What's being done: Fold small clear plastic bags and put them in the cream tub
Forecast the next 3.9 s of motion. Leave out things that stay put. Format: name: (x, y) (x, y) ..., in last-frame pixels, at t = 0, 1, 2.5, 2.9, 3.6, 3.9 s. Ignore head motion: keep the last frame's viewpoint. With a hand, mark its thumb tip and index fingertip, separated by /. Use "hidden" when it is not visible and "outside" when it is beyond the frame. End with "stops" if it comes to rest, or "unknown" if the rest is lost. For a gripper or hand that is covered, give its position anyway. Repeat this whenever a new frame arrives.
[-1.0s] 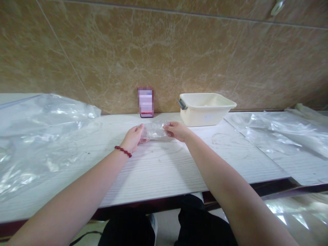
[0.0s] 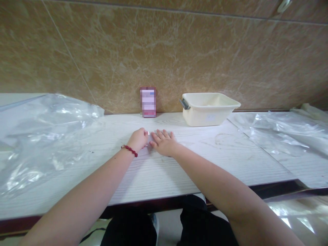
small folded clear plastic bag: (153, 139) (155, 145) (159, 135) (162, 136) (176, 104) (209, 76)
left hand: (149, 133)/(149, 136) (153, 129)/(154, 132) (155, 131)/(158, 130) (157, 131)/(161, 132) (151, 126)/(157, 127) (152, 127)/(158, 128)
right hand: (151, 142)/(153, 133) (158, 140)/(159, 143) (158, 133)/(157, 133) (159, 132)/(159, 132) (175, 100)/(174, 101) (209, 73)/(208, 73)

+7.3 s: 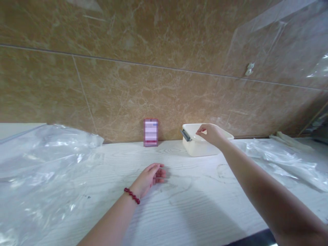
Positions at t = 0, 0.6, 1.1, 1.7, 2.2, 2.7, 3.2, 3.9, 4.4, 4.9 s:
small clear plastic bag: hidden (17, 220) (17, 220) (17, 220) outside (32, 195) (35, 197) (172, 204) (166, 163) (166, 168)
left hand: (161, 166)/(164, 167) (158, 165)/(157, 167) (159, 168)/(158, 167) (121, 170)/(122, 166) (36, 242)/(42, 216) (19, 209)/(26, 204) (26, 189)/(43, 186) (149, 191)/(154, 188) unknown
right hand: (198, 133)/(198, 134) (165, 161)/(164, 161) (164, 166)/(161, 167) (165, 165)/(162, 166) (183, 197)/(179, 196) (199, 214)/(194, 211) (199, 212)/(196, 210) (199, 208)/(190, 202) (180, 158)/(179, 158) (173, 155)/(174, 152)

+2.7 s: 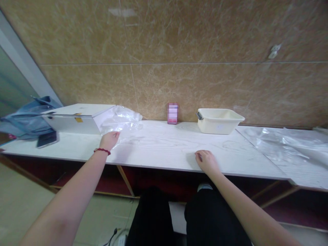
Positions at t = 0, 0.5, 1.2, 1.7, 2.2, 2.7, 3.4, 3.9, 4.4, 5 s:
small clear plastic bag: (121, 131) (127, 127) (180, 140) (180, 125) (180, 130) (178, 134) (184, 128) (177, 108) (176, 126) (176, 135)
left hand: (120, 133)/(119, 134) (126, 121)/(130, 123) (169, 133)/(172, 130) unknown
right hand: (198, 155)/(196, 155) (198, 155)/(197, 154) (196, 147)/(192, 146) (189, 123)/(189, 125) (186, 125)/(187, 124) (185, 126)/(183, 125) (184, 114)/(185, 115) (187, 101)/(185, 101) (182, 135)/(179, 134) (184, 149)/(180, 147)

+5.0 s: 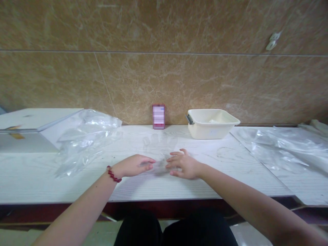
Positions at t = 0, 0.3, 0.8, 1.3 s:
left hand: (153, 166)/(158, 163) (177, 180)/(173, 163) (178, 184)/(176, 167) (174, 179)/(176, 167)
right hand: (172, 170)/(167, 166) (161, 157)/(155, 154) (160, 151)/(155, 144) (171, 133)/(170, 130)

